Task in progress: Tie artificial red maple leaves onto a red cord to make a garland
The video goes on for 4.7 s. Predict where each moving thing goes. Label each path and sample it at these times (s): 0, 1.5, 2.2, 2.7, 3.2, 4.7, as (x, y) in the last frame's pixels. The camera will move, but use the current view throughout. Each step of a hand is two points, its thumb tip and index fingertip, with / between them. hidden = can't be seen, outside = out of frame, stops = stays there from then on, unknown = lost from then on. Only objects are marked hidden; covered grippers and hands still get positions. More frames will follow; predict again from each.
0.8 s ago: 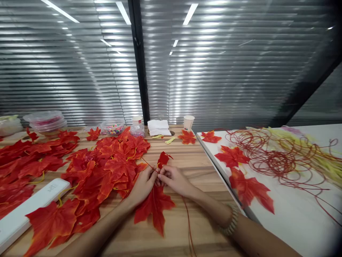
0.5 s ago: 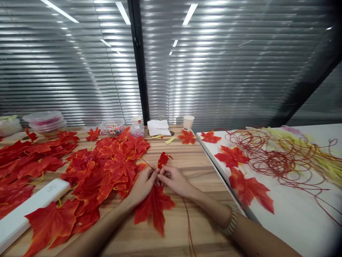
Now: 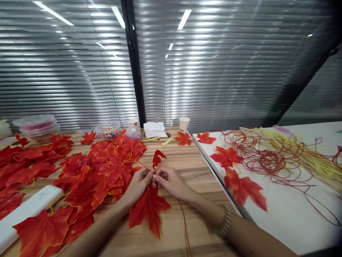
large red maple leaf: (150, 207) (144, 208) (143, 210) (142, 209) (161, 209) (160, 219)
red cord: (183, 212) (181, 213) (181, 215) (179, 213) (180, 218) (145, 173)
left hand: (157, 171)/(156, 175) (157, 171)/(154, 173) (156, 172)/(153, 174) (155, 173)/(153, 175) (157, 175)/(155, 176) (154, 181)/(152, 180)

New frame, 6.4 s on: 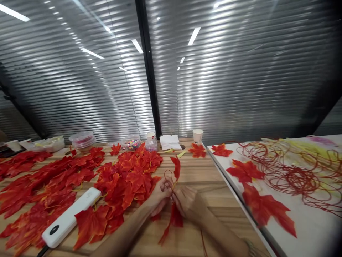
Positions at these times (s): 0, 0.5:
small red maple leaf: (176, 168) (169, 167)

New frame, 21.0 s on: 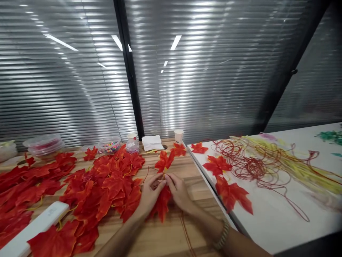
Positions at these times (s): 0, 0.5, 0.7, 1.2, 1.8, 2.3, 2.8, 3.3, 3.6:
large red maple leaf: (162, 201) (155, 205) (155, 198) (155, 197) (157, 204) (161, 207) stops
small red maple leaf: (165, 161) (173, 158) (166, 154) (157, 156) (169, 158) (167, 159) (164, 162) stops
red cord: (183, 222) (180, 220) (177, 218) (180, 215) (181, 219) (184, 221) (184, 222) stops
right hand: (166, 176)/(162, 181) (164, 175)/(161, 182) (165, 175)/(161, 182) (165, 176)/(160, 172) (166, 175)/(168, 179) (166, 175)/(168, 180) stops

